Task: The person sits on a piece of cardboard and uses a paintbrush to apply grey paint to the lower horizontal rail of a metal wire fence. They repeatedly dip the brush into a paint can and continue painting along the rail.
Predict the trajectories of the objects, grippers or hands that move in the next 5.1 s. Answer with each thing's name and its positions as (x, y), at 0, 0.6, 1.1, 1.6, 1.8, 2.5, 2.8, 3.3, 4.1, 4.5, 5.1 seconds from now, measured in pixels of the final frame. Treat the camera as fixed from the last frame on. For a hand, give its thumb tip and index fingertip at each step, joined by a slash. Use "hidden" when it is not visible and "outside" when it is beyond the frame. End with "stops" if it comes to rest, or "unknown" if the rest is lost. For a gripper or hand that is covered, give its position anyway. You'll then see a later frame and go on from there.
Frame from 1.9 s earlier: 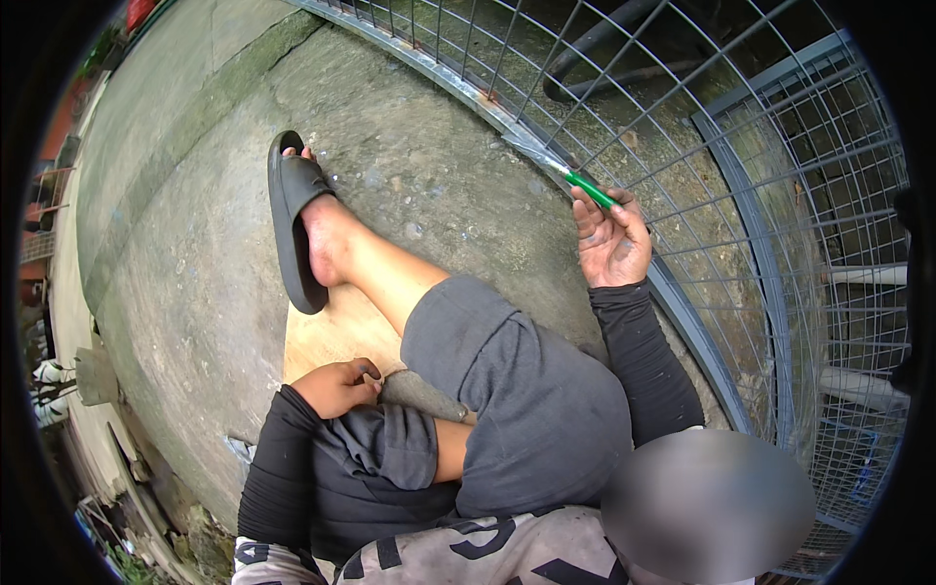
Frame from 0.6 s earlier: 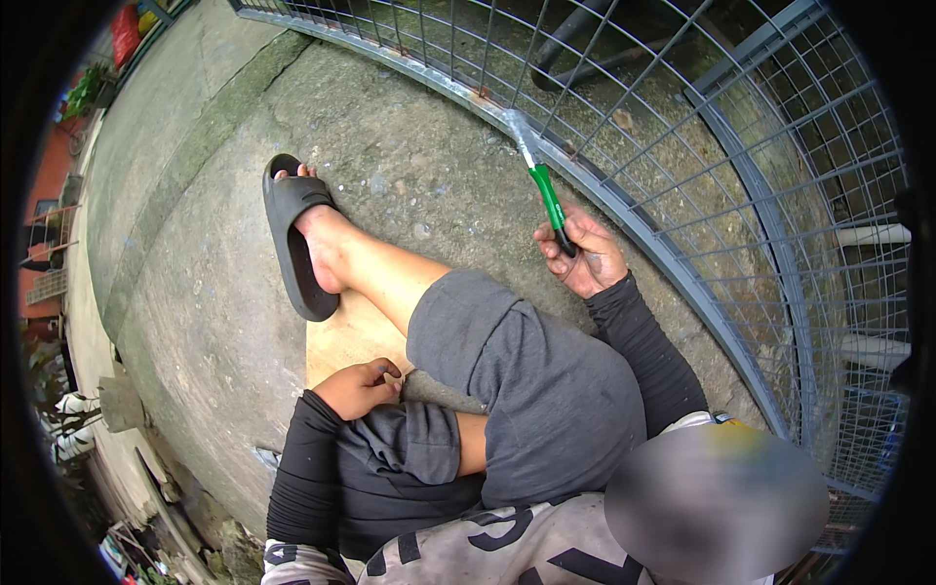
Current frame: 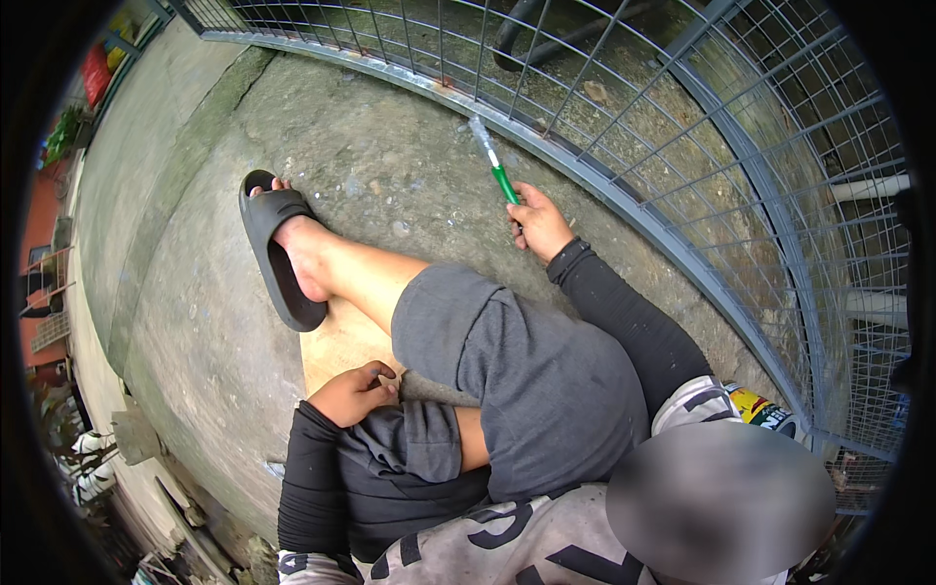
green-handled paintbrush: (499, 173) (538, 188) (514, 187) (613, 229) (641, 249) (604, 211) (639, 254) (532, 164) (589, 167) (570, 158) (540, 143)
right hand: (505, 207)/(502, 189) (538, 218)/(538, 202) (519, 220)/(518, 203) (619, 259)/(613, 243) (647, 279)/(643, 266) (618, 246)/(615, 213) (647, 290)/(649, 256) (554, 199)/(548, 169) (610, 167)/(614, 167) (477, 77)/(481, 73) (559, 143)/(560, 142)

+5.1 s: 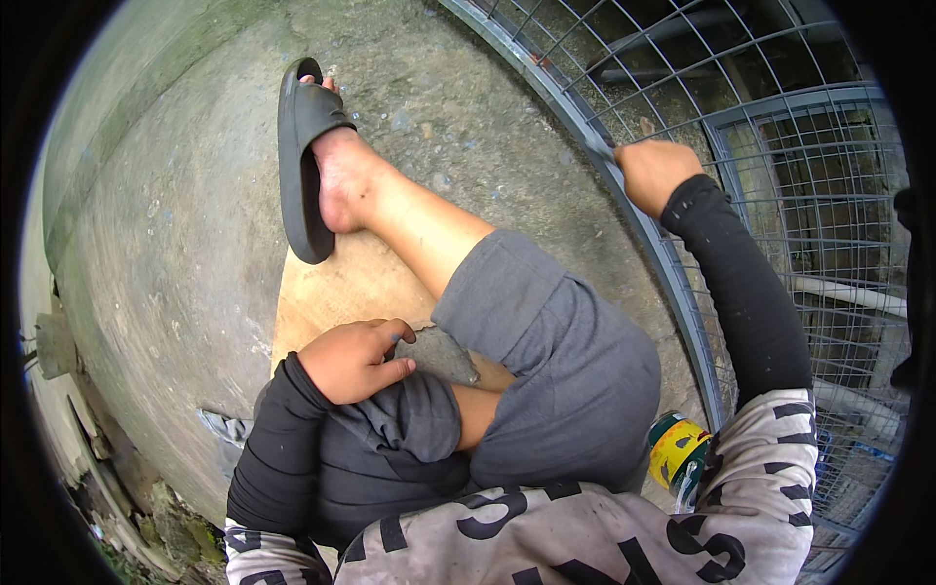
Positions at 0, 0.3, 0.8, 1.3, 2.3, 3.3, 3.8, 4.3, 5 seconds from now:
green-handled paintbrush: (613, 156) (588, 109) (488, 3) (617, 164) (682, 288) (644, 242) (645, 232) (646, 226) (646, 238)
left hand: (409, 365)/(405, 342) (413, 372)/(411, 346) (421, 377)/(419, 351) (415, 366)/(409, 344) (516, 474)/(520, 485) (459, 448)/(481, 467) (463, 446)/(486, 467) (459, 445)/(479, 468) (471, 444)/(493, 466)
right hand: (632, 165)/(628, 163) (600, 94)/(603, 97) outside (624, 186)/(628, 189) (672, 301)/(689, 302) (609, 252)/(624, 242) (612, 235)/(622, 230) (617, 232)/(632, 219) (620, 235)/(633, 230)

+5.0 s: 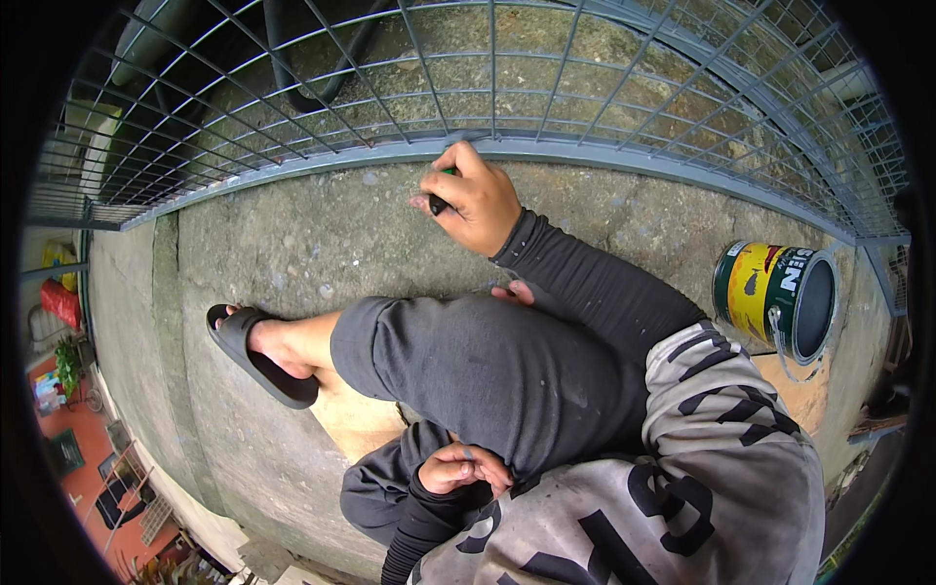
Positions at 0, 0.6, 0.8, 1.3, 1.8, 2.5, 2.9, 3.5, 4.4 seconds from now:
green-handled paintbrush: (449, 175) (504, 148) (502, 147) (495, 142) (494, 154) (479, 165) (490, 165) (402, 182) (391, 161)
left hand: (451, 468)/(495, 472) (461, 471)/(503, 477) (465, 470)/(508, 477) (468, 471)/(509, 476) (476, 468)/(517, 476) (483, 468)/(525, 473) (486, 468)/(526, 472) (491, 468)/(528, 471) (468, 468)/(505, 472)
right hand: (423, 206)/(423, 191) (528, 153)/(519, 147) (518, 144)/(513, 139) (497, 149)/(501, 144) (491, 171)/(495, 163) (477, 199)/(480, 189) (490, 193)/(493, 183) (396, 216)/(388, 204) (374, 195)/(364, 181)

